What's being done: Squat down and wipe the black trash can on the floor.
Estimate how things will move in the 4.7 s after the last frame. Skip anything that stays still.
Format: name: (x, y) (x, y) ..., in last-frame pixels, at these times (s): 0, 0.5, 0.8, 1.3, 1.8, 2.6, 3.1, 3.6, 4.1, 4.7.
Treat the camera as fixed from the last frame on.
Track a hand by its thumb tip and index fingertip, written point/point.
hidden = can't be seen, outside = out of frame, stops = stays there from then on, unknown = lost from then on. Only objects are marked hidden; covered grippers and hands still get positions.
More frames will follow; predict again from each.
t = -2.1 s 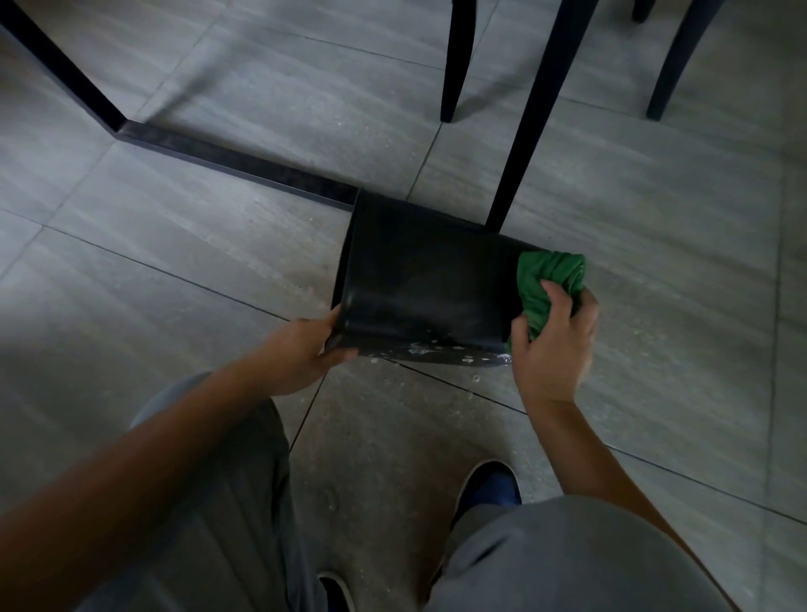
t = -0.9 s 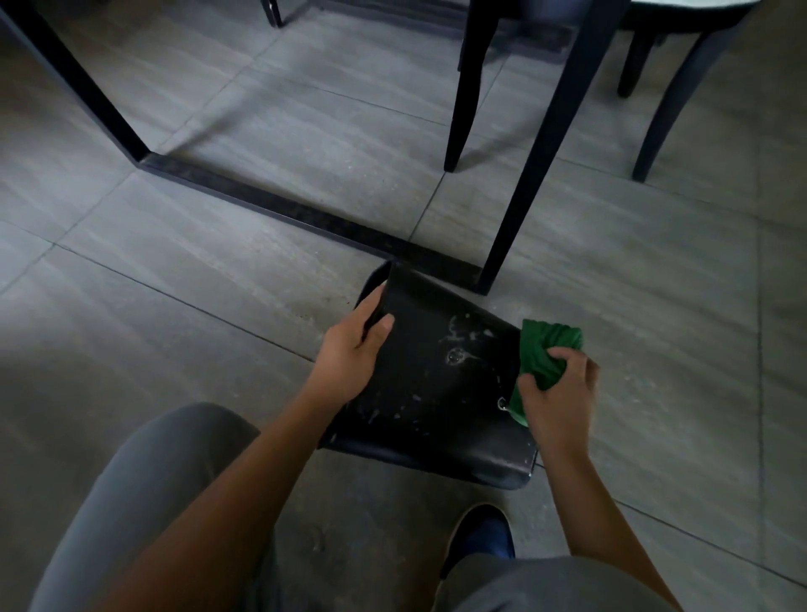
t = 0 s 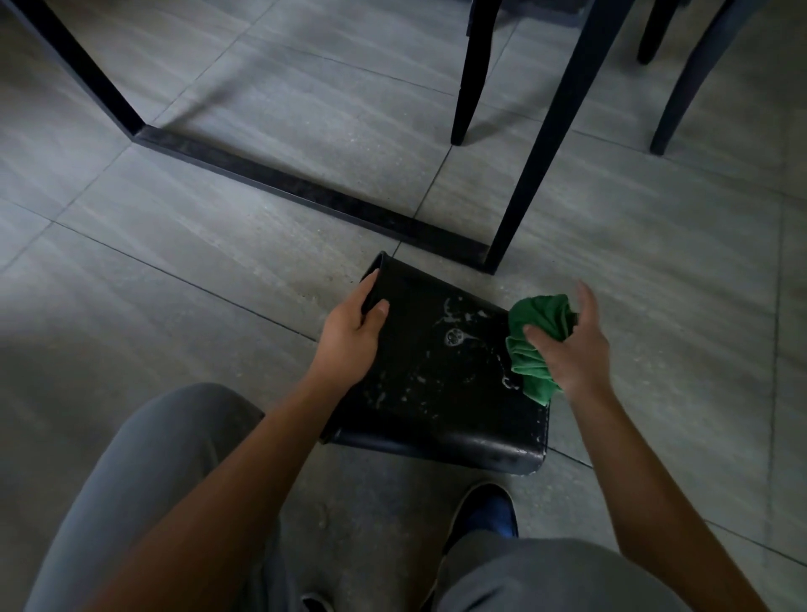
black trash can: (439, 368) (419, 356) (428, 343) (433, 326) (422, 331) (437, 339) (442, 345) (442, 338) (427, 350) (432, 350)
green cloth: (536, 341) (424, 297) (523, 315) (536, 306) (521, 315) (568, 355) (488, 315) (485, 274) (486, 343) (542, 307)
left hand: (383, 300)/(383, 271) (373, 271)/(384, 262) (383, 273)/(388, 250) (418, 274)/(429, 266) (381, 287)/(392, 298) (361, 295)/(381, 302) (371, 302)/(386, 310) (376, 304)/(392, 309) (376, 294)/(386, 310) (383, 296)/(390, 308)
right hand: (526, 327)/(574, 286) (406, 328)/(416, 300) (500, 332)/(518, 315) (525, 309)/(546, 299) (499, 322)/(516, 306) (554, 360)/(573, 350) (465, 336)/(480, 314) (466, 295)/(481, 276) (512, 323)/(515, 301) (529, 329)/(547, 302)

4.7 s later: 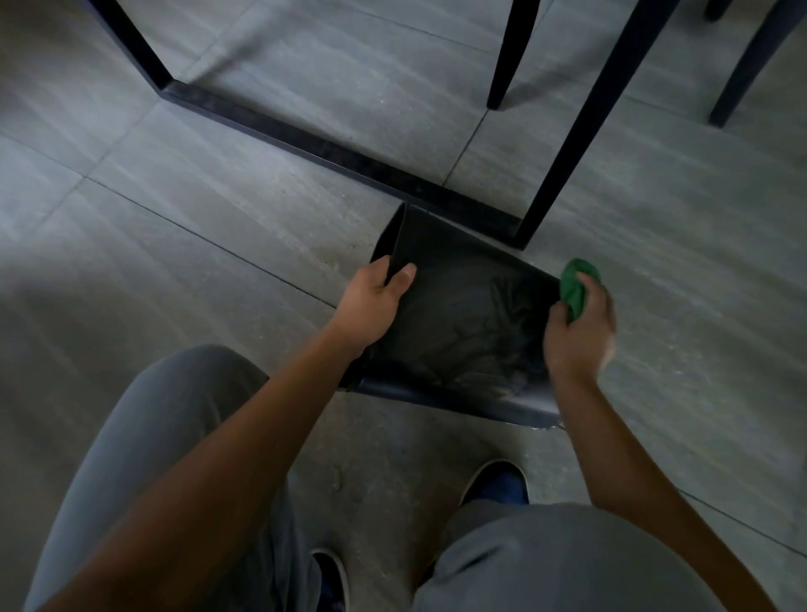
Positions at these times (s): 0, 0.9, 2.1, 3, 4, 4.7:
black trash can: (456, 322) (439, 308) (465, 305) (469, 315) (459, 333) (495, 317)
green cloth: (576, 285) (519, 279) (429, 337) (505, 329) (523, 287) (454, 338)
left hand: (409, 263)/(415, 276) (385, 255)/(395, 274) (387, 267)/(389, 293) (400, 285)/(407, 303) (394, 290)/(399, 315) (416, 279)/(418, 309)
right hand: (560, 307)/(581, 279) (515, 320)/(510, 286) (485, 358)/(458, 328) (495, 358)/(498, 334) (514, 314)/(511, 301) (459, 378)/(457, 355)

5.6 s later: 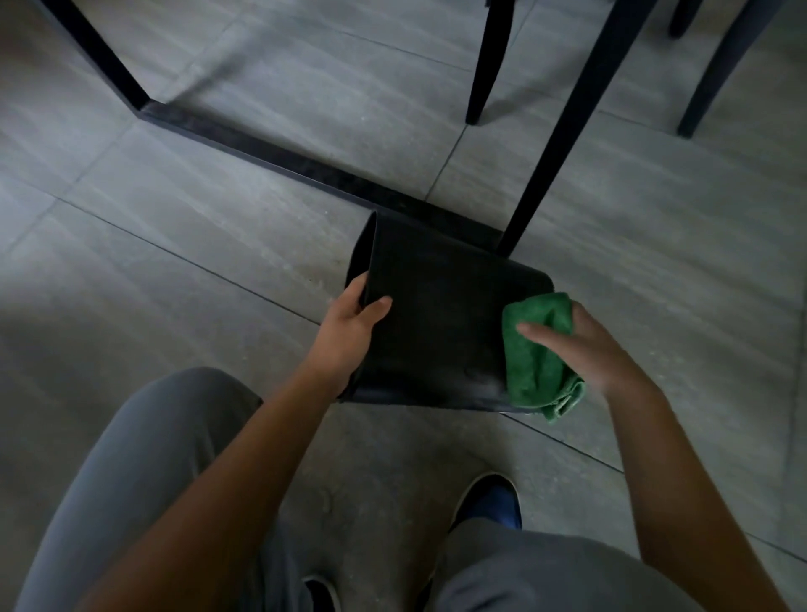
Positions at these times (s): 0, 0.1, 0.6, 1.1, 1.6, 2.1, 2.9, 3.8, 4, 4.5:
black trash can: (444, 322) (444, 321) (454, 327) (454, 319) (452, 334) (458, 338) (449, 325) (455, 321) (464, 326) (456, 307)
green cloth: (540, 353) (540, 356) (549, 287) (451, 356) (535, 292) (550, 314) (571, 351) (566, 330) (544, 279) (463, 420)
left hand: (387, 297)/(394, 273) (388, 293)/(394, 269) (394, 300)/(403, 275) (386, 298)/(399, 277) (393, 294)/(404, 273) (406, 295)/(424, 278) (391, 288)/(399, 270) (400, 278)/(416, 260) (409, 288)/(431, 260) (394, 272)/(407, 256)
right hand: (515, 325)/(533, 315) (508, 342)/(543, 307) (533, 288)/(570, 253) (451, 387)/(446, 354) (520, 283)/(536, 265) (537, 306)/(563, 283) (562, 353)/(588, 334) (558, 318)/(588, 288) (538, 261)/(536, 231) (464, 424)/(440, 400)

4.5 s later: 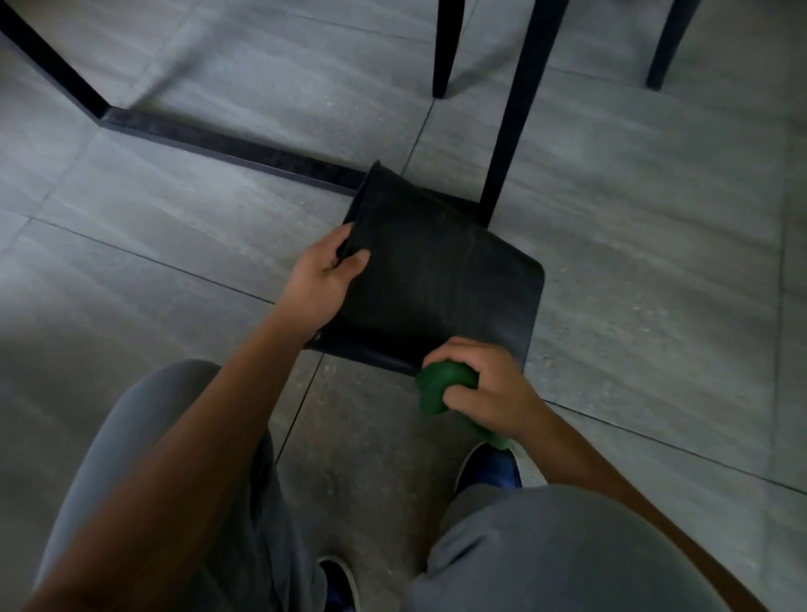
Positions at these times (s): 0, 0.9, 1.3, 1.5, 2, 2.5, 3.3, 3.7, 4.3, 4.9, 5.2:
black trash can: (431, 278) (429, 288) (423, 287) (425, 291) (429, 290) (447, 308) (463, 307) (459, 297) (440, 289) (452, 284) (461, 270)
green cloth: (446, 386) (521, 341) (548, 338) (554, 339) (555, 340) (565, 305) (582, 277) (569, 264) (573, 276) (559, 276) (432, 302)
left hand: (366, 250)/(377, 232) (370, 316)/(395, 251) (386, 246)/(391, 194) (390, 278)/(377, 194) (402, 262)/(387, 196) (404, 274)/(399, 217) (369, 251)/(356, 222) (359, 250)/(348, 227) (342, 220)/(330, 197) (358, 226)/(373, 240) (353, 239)/(377, 251)
right hand: (448, 390)/(423, 370) (529, 309)/(536, 299) (549, 303)/(561, 287) (557, 303)/(568, 287) (558, 304)/(575, 283) (566, 283)/(603, 255) (567, 272)/(602, 241) (561, 263)/(580, 235) (565, 279)/(581, 260) (545, 278)/(577, 256) (428, 317)/(433, 281)

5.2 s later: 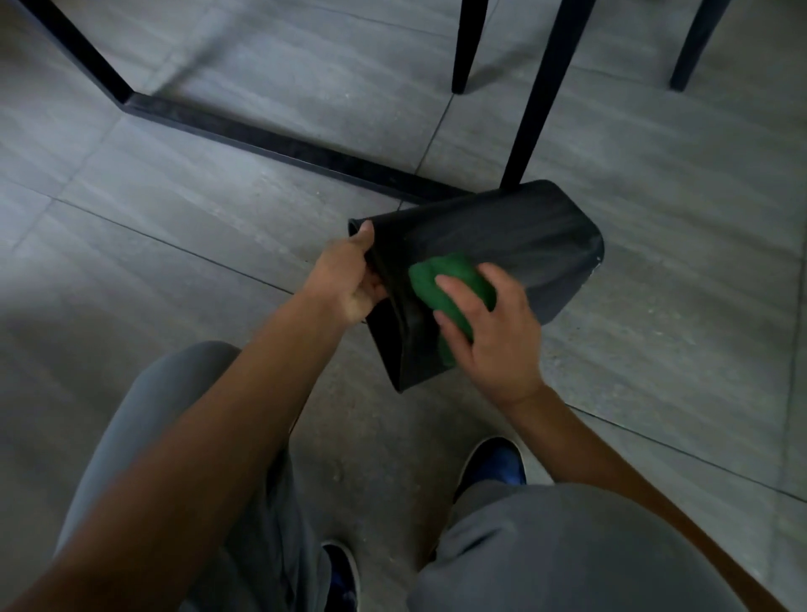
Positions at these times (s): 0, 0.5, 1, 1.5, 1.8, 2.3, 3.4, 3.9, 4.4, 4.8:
black trash can: (477, 262) (450, 284) (446, 311) (454, 314) (446, 310) (442, 306) (440, 289) (492, 293) (442, 295) (442, 273)
green cloth: (448, 293) (557, 262) (510, 255) (586, 259) (522, 306) (534, 327) (465, 285) (422, 260) (537, 302) (553, 274)
left hand: (371, 227)/(394, 240) (358, 225)/(383, 239) (378, 250)/(392, 260) (375, 250)/(388, 262) (373, 249)/(387, 260) (379, 232)/(399, 245) (359, 221)/(384, 229) (381, 217)/(412, 229) (337, 233)/(357, 247) (354, 192)/(369, 212)
right hand: (442, 307)/(450, 272) (564, 224)/(579, 207) (509, 252)/(531, 236) (555, 228)/(590, 235) (506, 299)/(529, 271) (529, 272)/(544, 247) (478, 272)/(493, 237) (409, 290)/(415, 244) (578, 259)/(578, 256) (587, 222)/(599, 231)

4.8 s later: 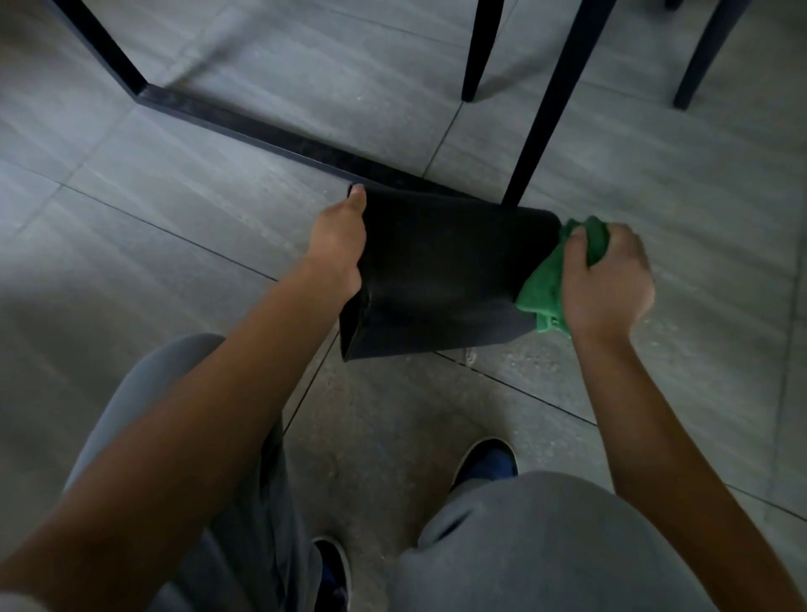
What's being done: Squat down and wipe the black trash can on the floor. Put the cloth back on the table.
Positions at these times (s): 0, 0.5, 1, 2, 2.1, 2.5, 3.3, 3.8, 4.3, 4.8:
black trash can: (448, 271) (427, 252) (427, 237) (437, 214) (443, 165) stops
green cloth: (555, 278) (497, 255) (492, 237) (572, 275) (588, 263) outside hidden hidden hidden hidden
left hand: (366, 189)/(379, 209) (367, 115)/(423, 151) (321, 148)/(334, 153) (336, 231)/(335, 226) (311, 205)/(307, 192) outside unknown
right hand: (590, 228)/(601, 238) (411, 178)/(461, 167) (445, 151)/(488, 132) (531, 218)/(552, 223) (545, 206)/(571, 222) unknown

